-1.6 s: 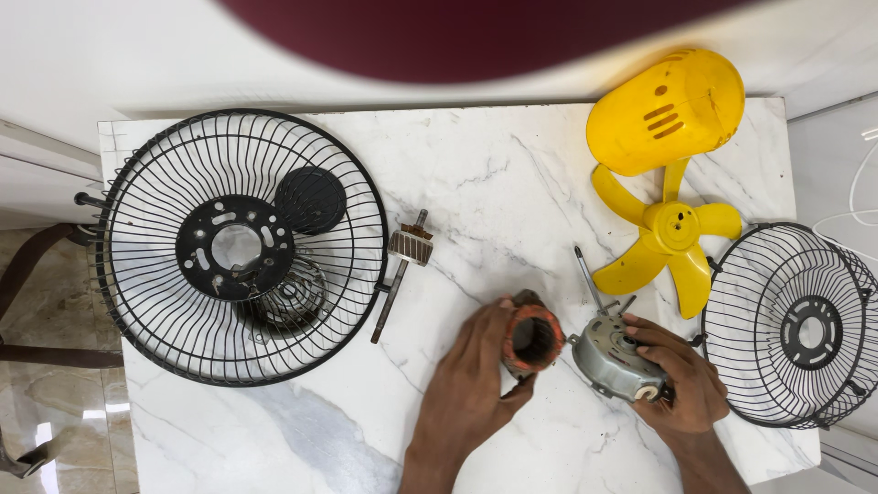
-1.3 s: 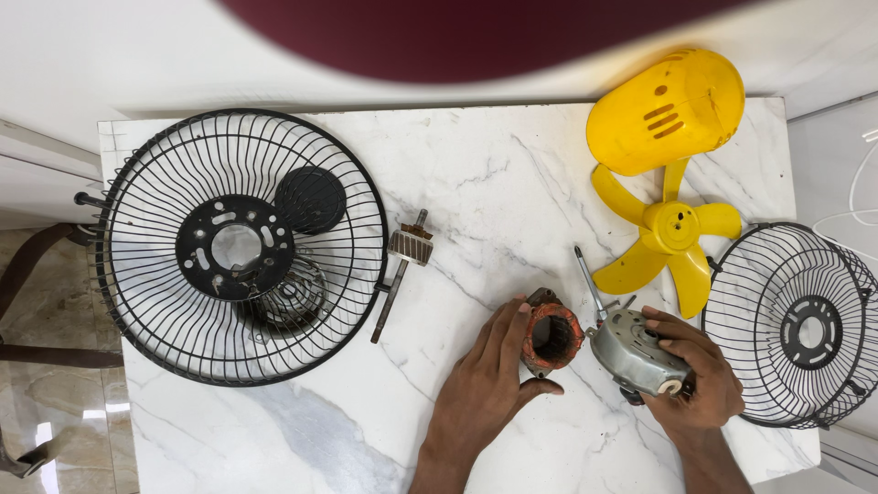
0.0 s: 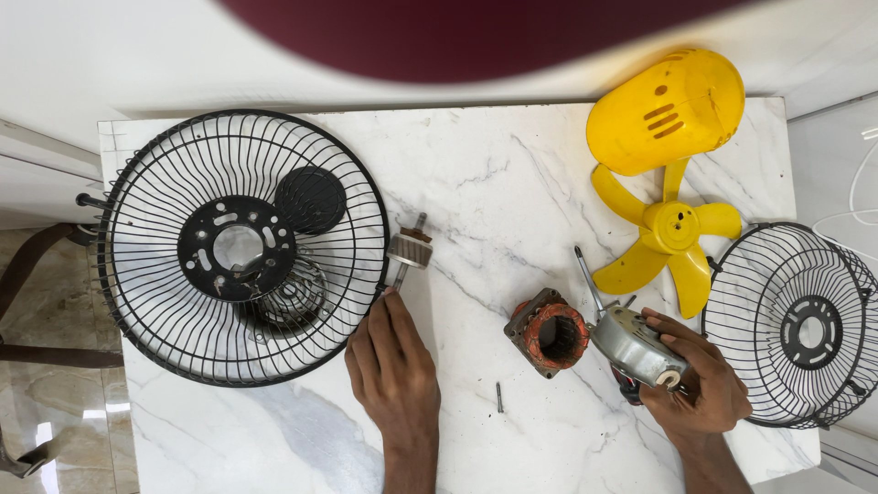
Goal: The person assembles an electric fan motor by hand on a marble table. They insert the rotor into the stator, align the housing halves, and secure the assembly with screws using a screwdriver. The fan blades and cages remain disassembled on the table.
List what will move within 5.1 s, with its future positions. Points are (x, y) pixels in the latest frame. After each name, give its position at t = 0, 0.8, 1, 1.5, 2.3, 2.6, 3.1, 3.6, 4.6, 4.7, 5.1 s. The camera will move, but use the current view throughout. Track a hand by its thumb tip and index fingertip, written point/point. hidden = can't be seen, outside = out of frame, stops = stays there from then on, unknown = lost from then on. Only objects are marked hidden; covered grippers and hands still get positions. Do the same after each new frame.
stator with orange windings: (547, 332) (547, 332) (547, 332) (547, 332) (539, 340) (535, 358) (591, 391) (582, 389) (577, 401) stops
gray metal motor housing: (637, 347) (642, 340) (643, 335) (643, 329) (630, 326) (623, 338) (596, 343) (591, 343) stops
rotor with steel shaft: (409, 250) (460, 257) (421, 255) (400, 259) stops
small brown washer: (416, 235) (466, 242) (422, 239) (395, 242) stops
left hand: (393, 314)/(388, 298) (434, 313)/(438, 301) (415, 319)/(418, 297) (484, 323)/(456, 298) (549, 365)/(522, 317) (556, 379)/(513, 359) (591, 424)/(567, 390) (595, 425)/(552, 376) (590, 437)/(546, 389) (591, 435)/(549, 390) (587, 436)/(551, 395)
right hand: (648, 350)/(675, 337) (666, 343)/(679, 325) (662, 335)/(679, 320) (651, 327)/(676, 316) (640, 327)/(662, 308) (628, 339)/(641, 307) (595, 368)/(595, 324) (593, 367)/(589, 327) (578, 378)/(578, 326) stops

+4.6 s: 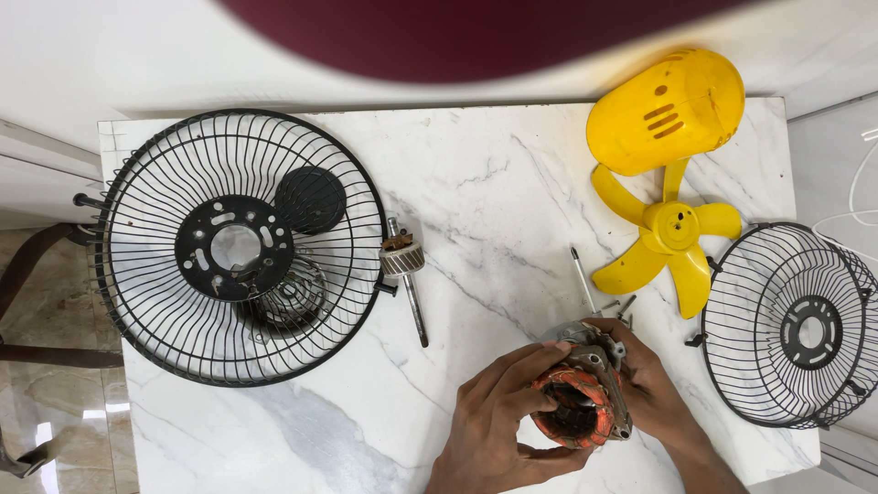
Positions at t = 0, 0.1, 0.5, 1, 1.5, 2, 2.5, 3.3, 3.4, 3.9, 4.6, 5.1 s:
stator with orange windings: (580, 402) (581, 402) (581, 401) (578, 390) (572, 383) (573, 382) (565, 385) (545, 375) (537, 374) (557, 383) (564, 379) (573, 380)
gray metal motor housing: (587, 343) (587, 343) (587, 343) (581, 341) (577, 336) (576, 336) (571, 333) (578, 343) (580, 349) (570, 338) stops
left hand: (593, 438)/(550, 390) (594, 436)/(552, 391) (590, 436)/(555, 396) (584, 426)/(555, 389) (578, 414)/(552, 380) (575, 411)/(552, 378) (578, 418)/(533, 377) (567, 421)/(491, 349) (553, 417)/(480, 343) (571, 420)/(531, 361) (564, 416)/(548, 367) (576, 404)/(557, 367)
right hand: (580, 379)/(580, 326) (576, 384)/(578, 330) (581, 382)/(579, 328) (597, 360)/(576, 325) (617, 353)/(573, 323) (609, 350)/(575, 324) stops

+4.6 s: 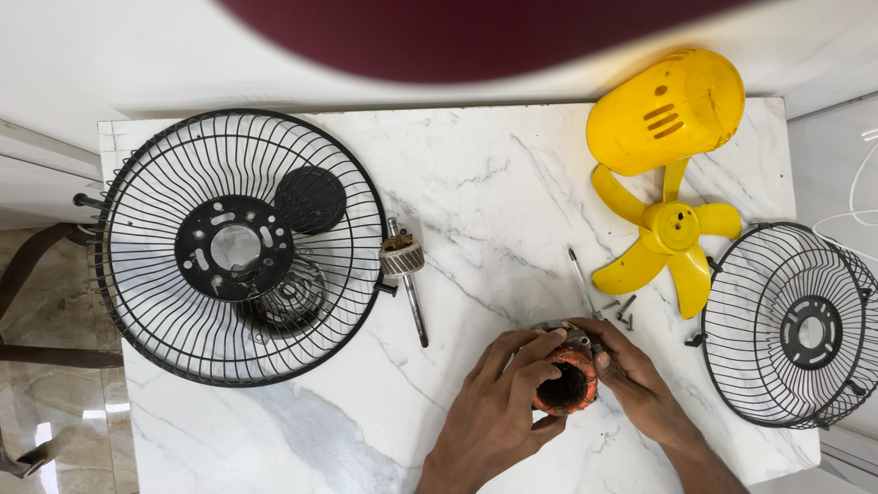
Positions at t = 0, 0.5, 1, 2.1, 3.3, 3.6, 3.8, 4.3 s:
stator with orange windings: (564, 379) (573, 380) (580, 409) (567, 386) (553, 371) (554, 382) stops
gray metal motor housing: (571, 338) (574, 336) (579, 357) (572, 348) (569, 344) (587, 364) (587, 366) (591, 371)
left hand: (564, 416)/(548, 367) (576, 404)/(557, 367) (577, 447)/(560, 405) (559, 429)/(553, 379) (559, 413)/(538, 357) (569, 423)/(543, 362) (563, 424)/(541, 368) (560, 424)/(545, 362)
right hand: (599, 350)/(570, 326) (604, 348)/(575, 324) (606, 350)/(564, 335) (609, 342)/(558, 333) (554, 414)/(561, 323) (558, 421)/(571, 330) (559, 420)/(579, 331) (542, 401)/(578, 332)

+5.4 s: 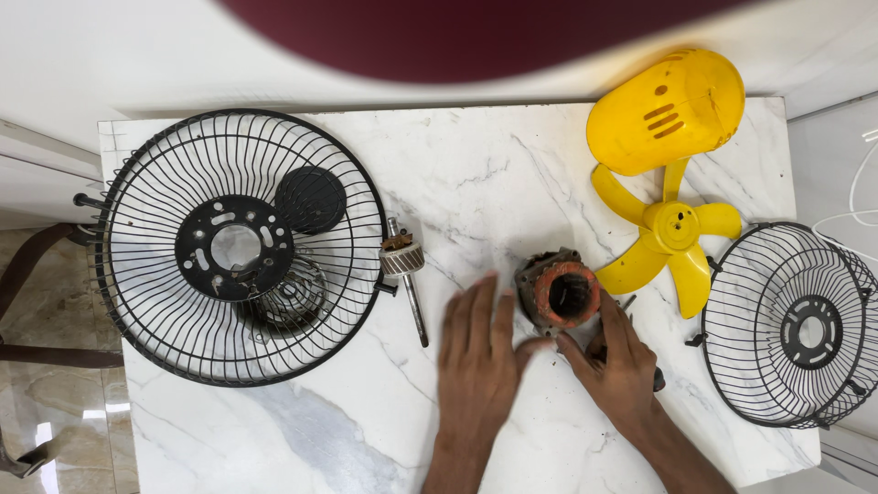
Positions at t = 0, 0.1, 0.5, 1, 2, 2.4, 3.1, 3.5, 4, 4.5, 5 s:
rotor with steel shaft: (402, 259) (402, 259) (402, 260) (417, 261) (566, 365) (551, 362) (539, 365) (515, 353) (526, 351) (526, 362) (529, 345)
small brown washer: (397, 242) (397, 242) (397, 242) (414, 243) (586, 365) (573, 361) (589, 358) (598, 357) (583, 373) hidden hidden
left hand: (546, 336)/(503, 294) (493, 305)/(465, 292) (426, 311)/(411, 327) (436, 320)/(438, 322) (493, 368)/(497, 359) (494, 383)/(507, 352) (538, 379)/(528, 344) (513, 367)/(507, 332) (535, 369)/(525, 335) (539, 390)/(535, 380) (535, 415)/(507, 386)
right hand: (562, 336)/(602, 288) (561, 329)/(601, 286) (582, 349)/(611, 316) (614, 347)/(622, 336) (590, 387)/(594, 359) (575, 375)/(575, 355) (556, 383)/(562, 369) (599, 370)/(608, 360) (587, 379)/(587, 370) (564, 391)/(568, 375) (558, 379)/(561, 361)

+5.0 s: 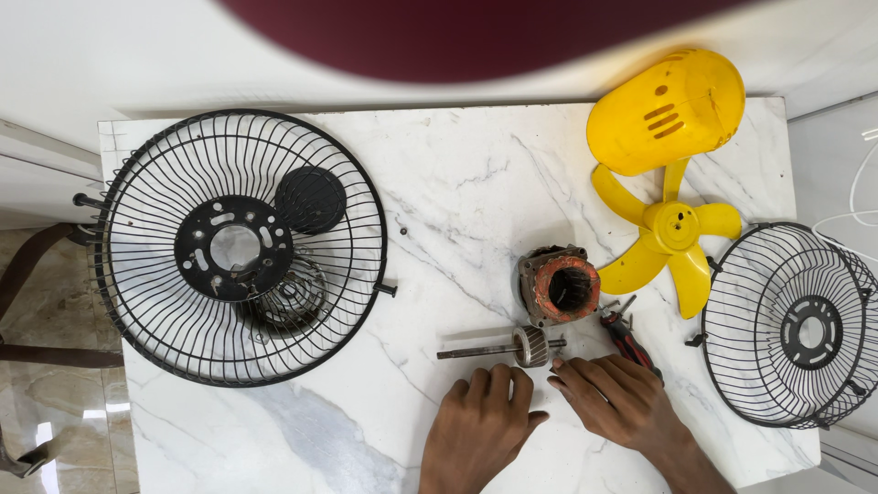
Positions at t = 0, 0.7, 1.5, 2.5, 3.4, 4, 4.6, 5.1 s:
rotor with steel shaft: (530, 346) (530, 346) (530, 346) (530, 346) (533, 356) (538, 358) (538, 362) (541, 367)
small brown washer: hidden (561, 359) (547, 376) (591, 360) (584, 354) (577, 363) (584, 363) (584, 366)
left hand: (536, 416)/(507, 387) (507, 410)/(489, 404) (498, 398)/(499, 396) (546, 394)/(538, 385) (529, 362)/(530, 334) (531, 362)/(535, 336) (536, 369)/(536, 341) (543, 376)/(534, 349)
right hand: (559, 380)/(562, 362) (581, 381)/(570, 357) (568, 393)/(556, 373) (596, 372)/(597, 346) (594, 363)/(583, 342) (583, 378)/(579, 362) stops

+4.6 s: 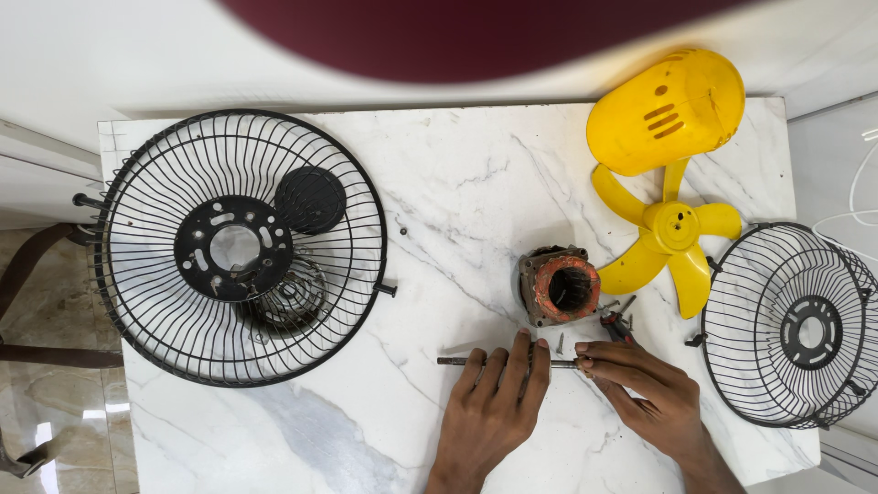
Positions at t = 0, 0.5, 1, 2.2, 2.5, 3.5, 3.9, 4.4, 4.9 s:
rotor with steel shaft: (538, 362) (540, 368) (549, 383) (554, 381) (554, 382) (558, 389) (559, 392) (557, 395) (545, 378)
small brown washer: (583, 364) (583, 367) (569, 387) (571, 382) (569, 384) (576, 390) (576, 396) (572, 396) hidden
left hand: (535, 370)/(536, 342) (542, 376)/(533, 350) (545, 392)/(541, 369) (547, 391)/(547, 365) (547, 392)/(546, 363) (560, 404)/(558, 379) (548, 405)/(552, 376) (544, 403)/(549, 376) (555, 394)/(551, 370)
right hand: (589, 374)/(586, 360) (587, 378)/(585, 364) (577, 401)/(578, 382) (582, 395)/(582, 365) (581, 396)/(581, 378) (585, 396)/(593, 367) (587, 388)/(580, 378) (592, 398)/(577, 380) (611, 382)/(608, 373)

